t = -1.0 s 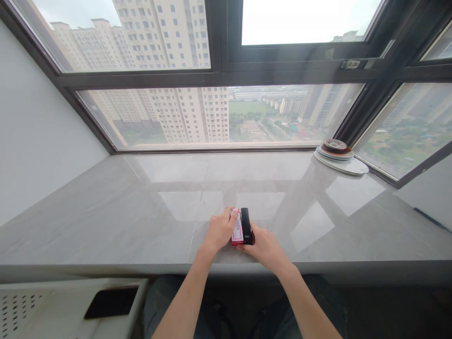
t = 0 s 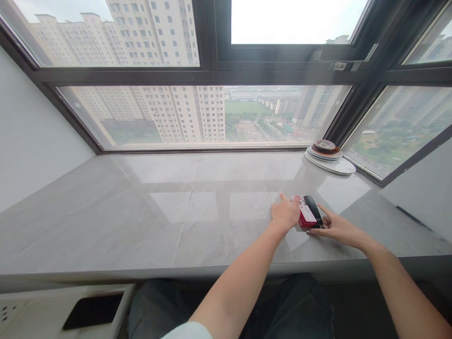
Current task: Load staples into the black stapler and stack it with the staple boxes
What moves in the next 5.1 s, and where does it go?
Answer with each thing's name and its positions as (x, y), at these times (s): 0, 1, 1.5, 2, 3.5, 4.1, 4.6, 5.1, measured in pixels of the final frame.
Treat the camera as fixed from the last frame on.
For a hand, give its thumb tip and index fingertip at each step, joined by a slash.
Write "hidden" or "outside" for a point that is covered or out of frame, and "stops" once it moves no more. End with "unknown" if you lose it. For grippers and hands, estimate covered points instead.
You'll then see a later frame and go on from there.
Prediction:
black stapler: (314, 211) (312, 212) (312, 212) (312, 212) (312, 212) (312, 212) (309, 207) (275, 214)
pink staple box: (308, 215) (305, 215) (305, 215) (305, 215) (305, 215) (305, 215) (305, 215) (256, 219)
pink staple box: (308, 224) (305, 223) (305, 223) (305, 223) (305, 223) (305, 223) (305, 223) (255, 227)
small white staple box: (297, 202) (294, 202) (294, 202) (294, 202) (294, 202) (294, 202) (294, 202) (265, 204)
right hand: (313, 226)/(320, 209) (237, 233)/(241, 214) stops

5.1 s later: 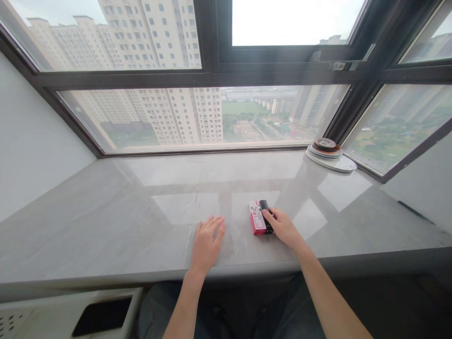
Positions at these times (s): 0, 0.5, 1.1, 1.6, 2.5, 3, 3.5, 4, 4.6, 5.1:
black stapler: (284, 212) (247, 220) (256, 227) (256, 226) (237, 225) (249, 222) stops
pink staple box: (265, 218) (217, 223) (185, 209) (175, 235) stops
pink staple box: (266, 226) (217, 232) (186, 214) stops
pink staple box: hidden hidden (215, 228) (215, 228) (215, 228) (215, 228) (231, 245) (235, 236) (227, 241) (220, 243)
small white staple box: (278, 202) (214, 207) stops
left hand: (222, 227)/(226, 219) (223, 225)/(211, 213) (189, 208)/(182, 207) (187, 231)/(179, 229) (240, 251)/(242, 231) (233, 250)/(235, 229) (227, 252)/(229, 242) (229, 248)/(230, 233) (228, 248)/(230, 232) (222, 249)/(223, 239)

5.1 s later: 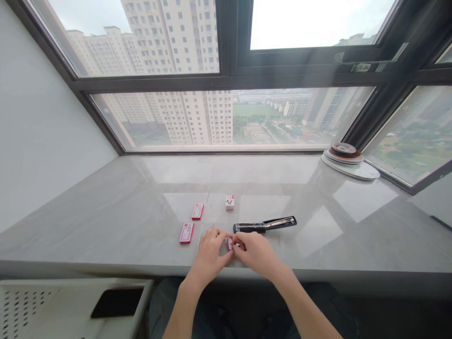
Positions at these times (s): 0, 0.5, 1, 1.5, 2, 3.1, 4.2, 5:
black stapler: (264, 226) (264, 226) (267, 226) (247, 221) (249, 220) (239, 223) (196, 220) (196, 220)
pink staple box: (232, 244) (246, 242) (251, 243) (251, 243) (202, 232) hidden (187, 230) (186, 229)
small white staple box: (230, 202) (230, 202) (230, 202) (230, 202) (230, 202) (225, 210) (188, 211) (190, 212)
left hand: (233, 250)/(235, 240) (234, 240)/(234, 236) (249, 238)/(249, 228) (255, 243)/(251, 232) (207, 230)/(204, 230) (226, 221)/(228, 210) (182, 217)/(187, 209) (246, 238)/(245, 220)
right hand: (238, 246)/(237, 249) (262, 242)/(265, 250) (288, 228)/(287, 220) (245, 225)/(248, 221) (248, 222)/(252, 218) (238, 222)/(236, 217) (211, 216)/(215, 206) (265, 237)/(264, 219)

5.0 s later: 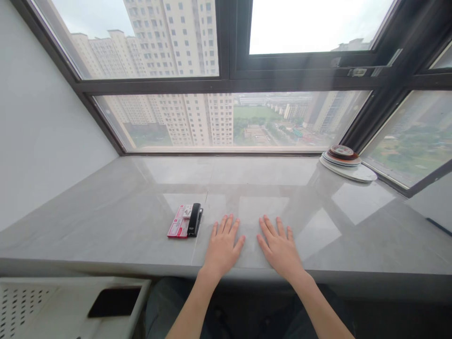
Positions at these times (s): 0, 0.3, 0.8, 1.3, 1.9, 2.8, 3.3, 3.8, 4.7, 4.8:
black stapler: (194, 219) (194, 219) (194, 219) (194, 219) (194, 219) (204, 213) (243, 218) (258, 215) stops
pink staple box: (183, 229) (183, 229) (183, 229) (183, 229) (183, 229) (183, 229) (183, 229) (183, 229) (259, 237) (261, 237)
left hand: (243, 238)/(242, 220) (242, 238)/(242, 221) (243, 238)/(242, 221) (242, 238)/(241, 221) (242, 238)/(242, 221) (233, 262)/(240, 248) (242, 238)/(244, 224) (234, 232)/(234, 220) (252, 244)/(255, 228) (251, 244)/(252, 227)

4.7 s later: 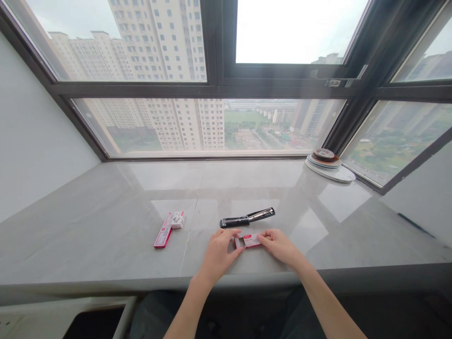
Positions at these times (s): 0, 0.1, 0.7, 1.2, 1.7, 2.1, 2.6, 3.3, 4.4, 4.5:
black stapler: (247, 219) (247, 219) (247, 219) (247, 219) (249, 221) (251, 228) (252, 229) (241, 230) (247, 233) (247, 233)
pink staple box: (249, 241) (251, 241) (243, 239) (246, 242) (243, 247) (243, 247) (243, 247) (243, 247) (237, 241) (237, 241)
left hand: (242, 249)/(244, 232) (241, 249)/(242, 231) (239, 248)/(241, 230) (237, 239)/(238, 234) (230, 232)/(228, 225) (232, 240)/(230, 232) (232, 240)/(231, 231) (232, 240)/(231, 232) (235, 253)/(242, 224) (238, 253)/(242, 224)
right hand: (257, 235)/(260, 246) (262, 235)/(266, 244) (249, 237)/(247, 240) (254, 248)/(252, 240) (241, 243)/(238, 240) (238, 232)/(235, 231) (242, 238)/(240, 236) (241, 229)/(242, 225) (249, 228)/(245, 225) (248, 228)/(245, 225)

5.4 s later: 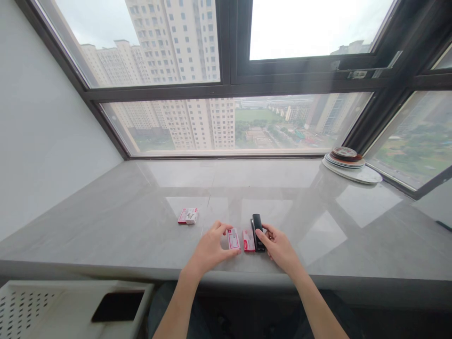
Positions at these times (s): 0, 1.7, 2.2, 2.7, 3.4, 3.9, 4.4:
black stapler: (258, 233) (258, 231) (257, 231) (257, 231) (257, 231) (325, 221) (351, 218)
pink staple box: (233, 239) (250, 247) (250, 247) (249, 248) (249, 249) (322, 238) (346, 231)
pink staple box: (182, 217) (182, 217) (182, 217) (247, 239) (249, 239) (321, 228) (347, 225)
pink staple box: (249, 240) (249, 240) (249, 240) hidden hidden (322, 242) (348, 236)
small white staple box: (191, 216) (204, 219) (245, 220) (246, 221) (246, 221) (308, 211) (331, 211)
left hand: (238, 251)/(236, 231) (211, 217)/(209, 210) (240, 215)/(241, 216) (240, 216)/(242, 221) (242, 219)/(242, 218) (309, 212)/(305, 205) (325, 213)/(318, 208)
right hand: (260, 230)/(258, 227) (261, 239)/(266, 226) (254, 252)/(252, 231) (252, 254)/(251, 235) (252, 253)/(249, 235) (324, 243)/(320, 233) (366, 236)/(363, 216)

